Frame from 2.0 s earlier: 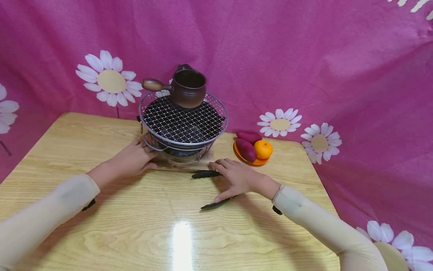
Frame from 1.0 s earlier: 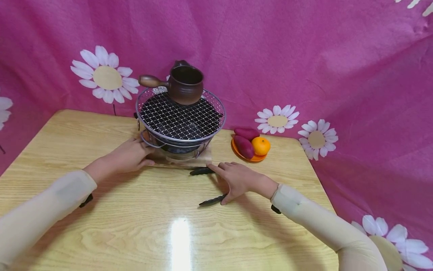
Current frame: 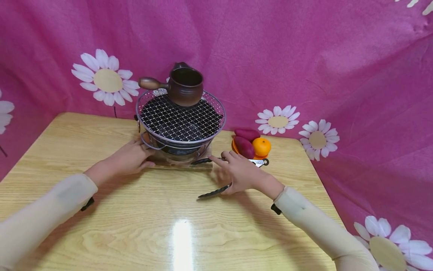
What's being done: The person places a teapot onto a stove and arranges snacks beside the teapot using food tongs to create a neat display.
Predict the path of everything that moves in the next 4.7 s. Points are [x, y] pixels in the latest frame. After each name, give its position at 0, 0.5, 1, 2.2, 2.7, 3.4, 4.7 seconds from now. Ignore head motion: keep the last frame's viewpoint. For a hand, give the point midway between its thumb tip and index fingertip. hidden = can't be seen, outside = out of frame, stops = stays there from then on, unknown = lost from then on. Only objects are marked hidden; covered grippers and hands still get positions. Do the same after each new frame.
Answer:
black-tipped metal tongs: [231, 171] [240, 164] [260, 149] [281, 130] [294, 131] [298, 137] [295, 142]
right hand: [218, 174] [226, 167] [240, 154] [264, 130] [276, 131] [281, 139] [279, 144]

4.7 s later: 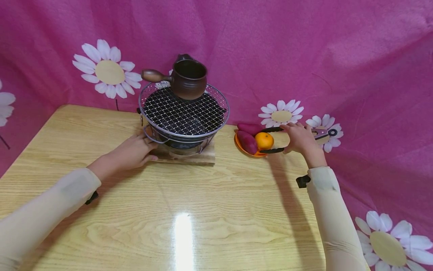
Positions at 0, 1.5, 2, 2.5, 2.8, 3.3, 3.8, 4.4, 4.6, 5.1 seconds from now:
black-tipped metal tongs: [298, 138] [296, 137] [300, 136] [299, 134] [296, 131] [292, 129] [291, 127] [288, 124] [288, 122] [284, 115]
orange: [265, 141] [265, 140] [266, 138] [263, 134] [260, 131] [255, 126] [254, 121] [253, 115] [252, 112] [249, 102]
right hand: [282, 139] [281, 140] [282, 138] [281, 134] [279, 131] [275, 128] [274, 125] [273, 121] [273, 119] [271, 113]

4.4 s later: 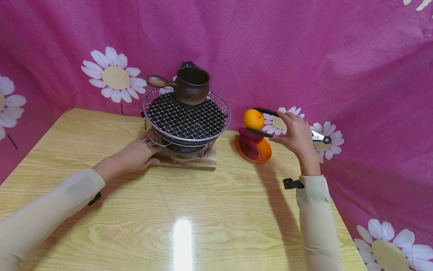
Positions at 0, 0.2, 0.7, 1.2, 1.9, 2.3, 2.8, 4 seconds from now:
black-tipped metal tongs: [289, 129] [289, 127] [285, 121] [278, 115] [257, 104] [248, 100] [233, 100] [213, 105]
orange: [254, 120] [253, 117] [250, 108] [240, 100] [214, 92] [205, 87] [190, 86] [169, 96]
right hand: [274, 127] [273, 125] [271, 118] [265, 112] [244, 103] [236, 99] [221, 99] [202, 103]

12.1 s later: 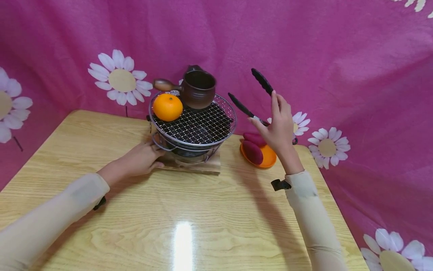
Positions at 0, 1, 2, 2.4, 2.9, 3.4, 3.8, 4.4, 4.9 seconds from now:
black-tipped metal tongs: [269, 112] [289, 128] [299, 133] [297, 135] [295, 136] [293, 137] stops
right hand: [261, 106] [273, 124] [281, 134] [280, 136] [278, 137] stops

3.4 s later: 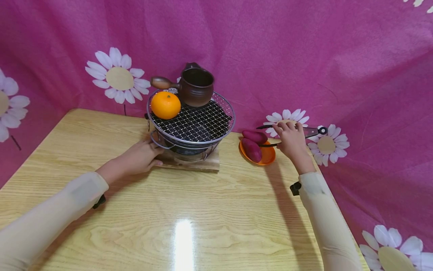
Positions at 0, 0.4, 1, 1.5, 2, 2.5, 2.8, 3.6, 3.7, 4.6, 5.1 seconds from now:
black-tipped metal tongs: [292, 135] [290, 135] [291, 136] [290, 135] [291, 135] [291, 135] [291, 134] [291, 132] [290, 133] [286, 127] [284, 124]
purple sweet potato: [255, 136] [255, 136] [255, 136] [255, 136] [255, 134] [255, 133] [254, 132] [253, 125] [253, 123] [249, 111] [248, 106]
right hand: [276, 135] [275, 136] [274, 137] [274, 136] [276, 135] [275, 135] [275, 134] [274, 131] [274, 130] [273, 123] [271, 120]

